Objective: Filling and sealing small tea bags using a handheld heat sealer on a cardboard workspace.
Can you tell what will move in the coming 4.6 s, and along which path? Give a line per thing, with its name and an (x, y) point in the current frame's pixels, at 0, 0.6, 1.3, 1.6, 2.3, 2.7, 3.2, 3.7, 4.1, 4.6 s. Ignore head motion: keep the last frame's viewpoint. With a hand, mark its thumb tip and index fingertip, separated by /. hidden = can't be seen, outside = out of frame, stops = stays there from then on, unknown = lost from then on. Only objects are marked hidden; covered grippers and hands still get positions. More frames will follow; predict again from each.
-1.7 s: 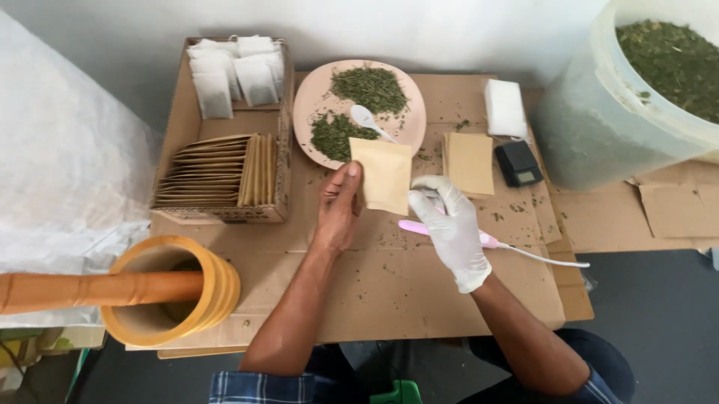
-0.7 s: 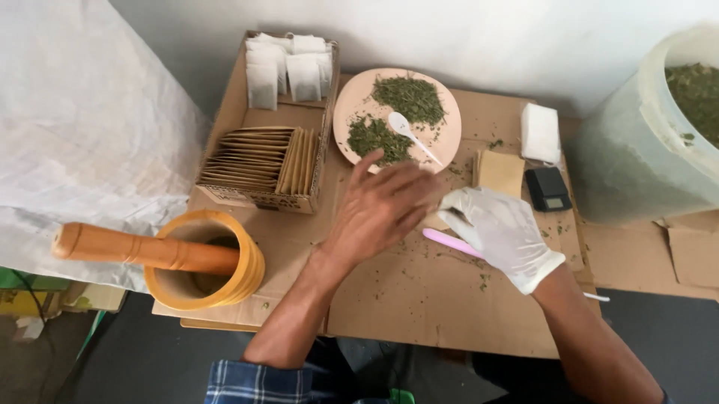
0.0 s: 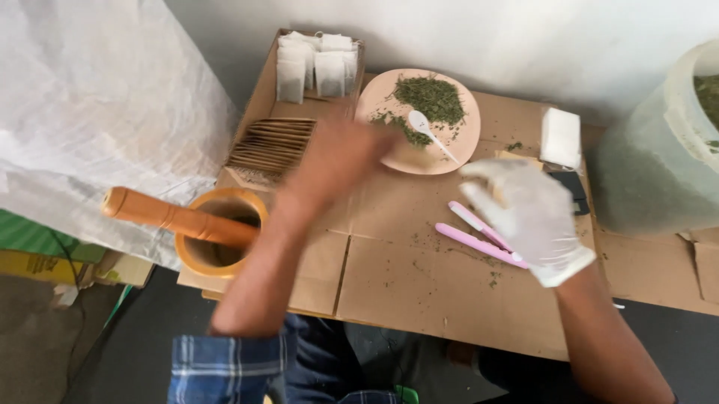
brown paper sachet: (402, 153) (286, 92) (292, 113) (292, 121) hidden hidden hidden hidden hidden hidden
white filled tea bag: (290, 81) (290, 81) (290, 81) (290, 81) (290, 81) (290, 81) (290, 81) (299, 73) (299, 73) (293, 63)
left hand: (391, 172)/(388, 163) (258, 71)/(273, 72) (260, 112)/(271, 112) (271, 117)/(265, 117) (316, 118)/(310, 114) (313, 119)/(305, 120) (280, 90)/(278, 100) (306, 96)/(278, 87) (306, 98)/(278, 86) (280, 84)/(275, 75)
right hand: (465, 184)/(464, 174) (537, 228)/(526, 218) (519, 232)/(508, 222) (512, 233)/(508, 223) (504, 237)/(499, 227) (502, 238)/(501, 227) (505, 237)/(495, 230) (501, 240)/(493, 233) stops

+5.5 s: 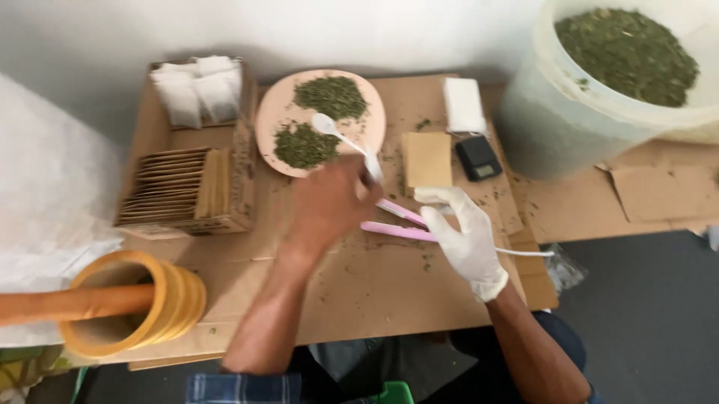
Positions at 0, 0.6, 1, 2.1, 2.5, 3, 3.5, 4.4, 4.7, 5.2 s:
white filled tea bag: (373, 167) (418, 195) (425, 203) (452, 207) (434, 214) (418, 210) (379, 186) (373, 186) (394, 199) (414, 215)
pink handheld heat sealer: (407, 224) (407, 224) (407, 224) (407, 224) (407, 224) (407, 224) (413, 224) (446, 200) (463, 209) (433, 221)
left hand: (378, 190)/(364, 188) (420, 216)/(406, 212) (403, 205)/(389, 189) (368, 182)/(375, 199) (426, 246)/(432, 189) (412, 226)/(396, 165) (371, 203)/(343, 137) (363, 205)/(332, 138) (381, 217)/(362, 152) (402, 231)/(400, 173)
right hand: (421, 208)/(420, 194) (420, 201)/(426, 195) (441, 194)/(438, 192) (461, 183)/(459, 186) (451, 194)/(445, 197) (434, 199)/(433, 201) (422, 247)/(431, 205) (446, 217)/(454, 190) (454, 230)/(463, 187) (433, 235)/(441, 206)

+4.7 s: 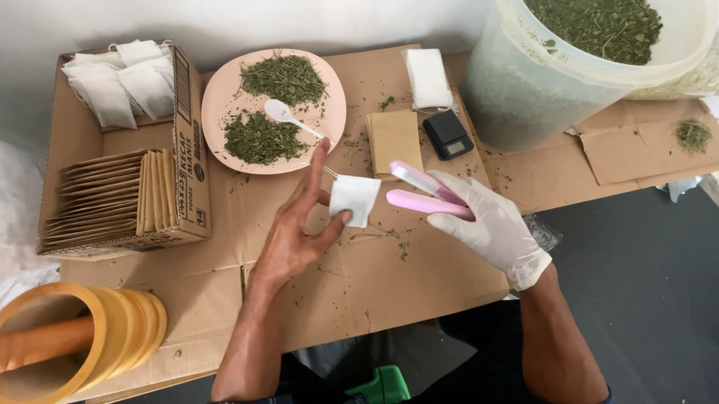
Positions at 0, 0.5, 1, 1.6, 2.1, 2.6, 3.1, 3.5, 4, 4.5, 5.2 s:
white filled tea bag: (354, 201) (376, 216) stops
pink handheld heat sealer: (433, 196) (410, 209) (408, 206) (407, 206) (409, 207) (409, 205) (410, 205) (408, 204) (404, 209) (407, 211) (401, 211)
left hand: (345, 217)/(313, 148) (370, 229)/(359, 168) (371, 227)/(363, 169) (372, 227)/(363, 166) (369, 227)/(362, 169) (372, 227)/(363, 167) (370, 227)/(359, 167) (368, 227)/(357, 165) (366, 220)/(350, 160) (367, 216)/(344, 158) (365, 216)/(342, 158)
right hand: (424, 222)/(431, 174) (404, 229)/(409, 196) (402, 225)/(406, 193) (400, 223)/(403, 195) (398, 226)/(403, 194) (399, 224)/(403, 194) (399, 223)/(403, 194) (398, 220)/(403, 194) (390, 217)/(389, 193) stops

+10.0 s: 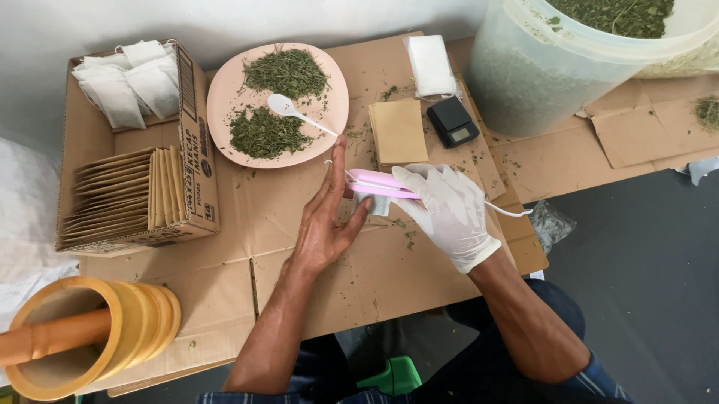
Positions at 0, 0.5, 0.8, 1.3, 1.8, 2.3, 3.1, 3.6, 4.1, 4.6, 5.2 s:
white filled tea bag: (376, 204) (377, 206) (382, 209) (383, 213) (382, 212) (379, 210) (299, 162) stops
pink handheld heat sealer: (389, 185) (394, 189) (403, 191) (404, 197) (403, 196) (401, 193) (406, 187) (391, 207) stops
left hand: (367, 205)/(337, 147) (367, 202)/(339, 145) (372, 209)/(351, 149) (375, 212)/(355, 151) (372, 212)/(352, 152) (370, 212)/(347, 150) (294, 171)/(234, 122) stops
right hand: (397, 191)/(392, 172) (398, 203)/(397, 176) (398, 211)/(401, 183) (403, 216)/(401, 198) (400, 216)/(399, 195) (396, 215)/(400, 189) (400, 208)/(400, 170) (393, 226)/(389, 191) (391, 225)/(394, 189) (410, 164)/(420, 152) (410, 170)/(405, 148)

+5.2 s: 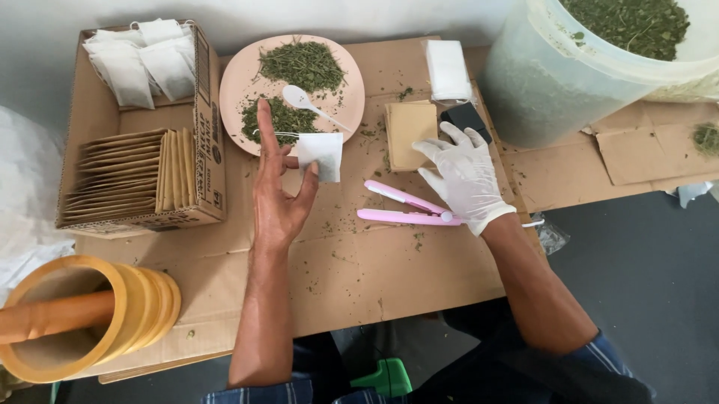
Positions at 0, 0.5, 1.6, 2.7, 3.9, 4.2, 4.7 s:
white filled tea bag: (320, 157) (323, 158) (353, 182) (384, 206) (386, 229) (399, 220) (403, 229)
brown paper sachet: (412, 135) (415, 125) (394, 180) (365, 222) (370, 206) (383, 192) (389, 200)
left hand: (314, 167)/(256, 110) (317, 167)/(265, 108) (342, 187)/(306, 122) (370, 210)/(365, 140) (369, 208)/(373, 162) (388, 221)/(391, 176) (390, 226)/(393, 188)
right hand: (421, 172)/(418, 150) (424, 146)/(424, 145) (419, 166)/(409, 170) (386, 200)/(387, 188) (378, 204)/(377, 196) (380, 198)/(384, 196) (382, 205)/(387, 217)

